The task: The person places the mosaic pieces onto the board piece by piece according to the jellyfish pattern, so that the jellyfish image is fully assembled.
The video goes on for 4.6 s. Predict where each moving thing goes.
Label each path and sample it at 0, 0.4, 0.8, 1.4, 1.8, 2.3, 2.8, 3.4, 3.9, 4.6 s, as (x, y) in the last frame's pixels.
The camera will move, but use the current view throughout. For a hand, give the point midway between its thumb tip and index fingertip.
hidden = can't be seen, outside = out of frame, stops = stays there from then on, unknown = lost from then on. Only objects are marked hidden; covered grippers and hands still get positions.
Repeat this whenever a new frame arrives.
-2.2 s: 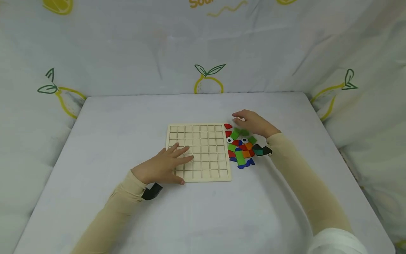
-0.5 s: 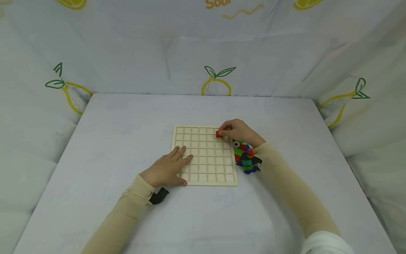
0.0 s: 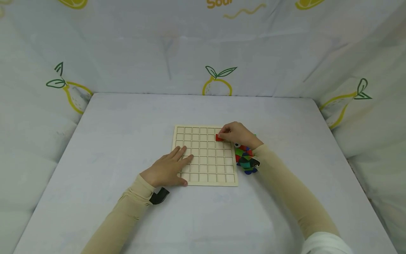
green square tile: (246, 136) (246, 136) (246, 136) (246, 136) (247, 136) (247, 136) (249, 135) (244, 128) (231, 126) (214, 133)
right hand: (224, 136) (224, 138) (226, 132) (247, 132) (247, 138) (248, 139) (250, 138) (247, 130) (235, 129) (216, 135)

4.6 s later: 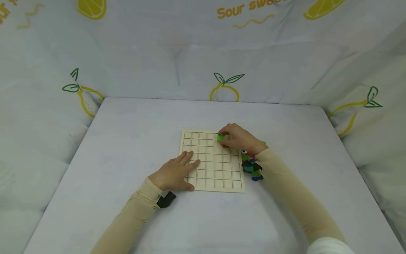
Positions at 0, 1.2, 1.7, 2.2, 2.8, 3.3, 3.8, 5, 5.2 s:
green square tile: hidden hidden hidden (262, 146) (262, 144) (262, 142) (254, 139) (217, 136) (214, 137)
right hand: (223, 140) (227, 137) (250, 134) (261, 139) (264, 145) (263, 144) (256, 139) (219, 136) (216, 139)

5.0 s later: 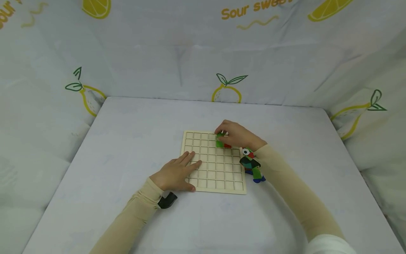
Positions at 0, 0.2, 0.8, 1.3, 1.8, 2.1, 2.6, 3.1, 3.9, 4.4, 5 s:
green square tile: (219, 137) (216, 138) (211, 142) stops
right hand: (221, 137) (218, 140) (213, 144) (213, 146) (213, 146) (214, 147) (222, 138) (239, 134) (252, 141) (257, 140) (255, 144)

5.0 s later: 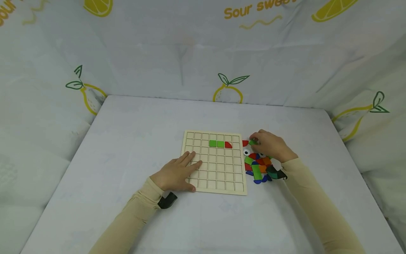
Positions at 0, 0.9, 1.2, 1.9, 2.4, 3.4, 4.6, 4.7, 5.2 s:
green square tile: (252, 142) (236, 132) (227, 132) (208, 136) (205, 139) (205, 143) stops
right hand: (256, 145) (239, 134) (230, 134) (211, 136) (207, 140) (207, 144) (233, 131) (238, 132) (251, 136)

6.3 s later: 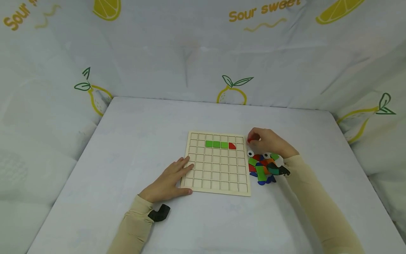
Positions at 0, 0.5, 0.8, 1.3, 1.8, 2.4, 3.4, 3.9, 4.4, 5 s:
red quarter-circle tile: (251, 140) (239, 137) (235, 137) (226, 136) (212, 136) (200, 140) (201, 144) stops
right hand: (254, 142) (243, 135) (240, 135) (232, 136) (219, 136) (206, 137) (206, 141) (212, 134) (238, 135) (262, 141)

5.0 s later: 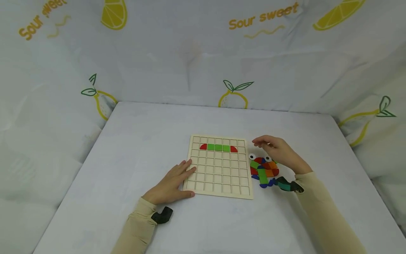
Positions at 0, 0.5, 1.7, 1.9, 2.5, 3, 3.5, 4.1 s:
orange square tile: (272, 165) (272, 165) (272, 165) (272, 165) (272, 165) (272, 165) (272, 165) (276, 157)
right hand: (262, 144) (261, 153) (260, 156) (261, 157) (263, 159) (266, 157) (277, 158) (284, 156)

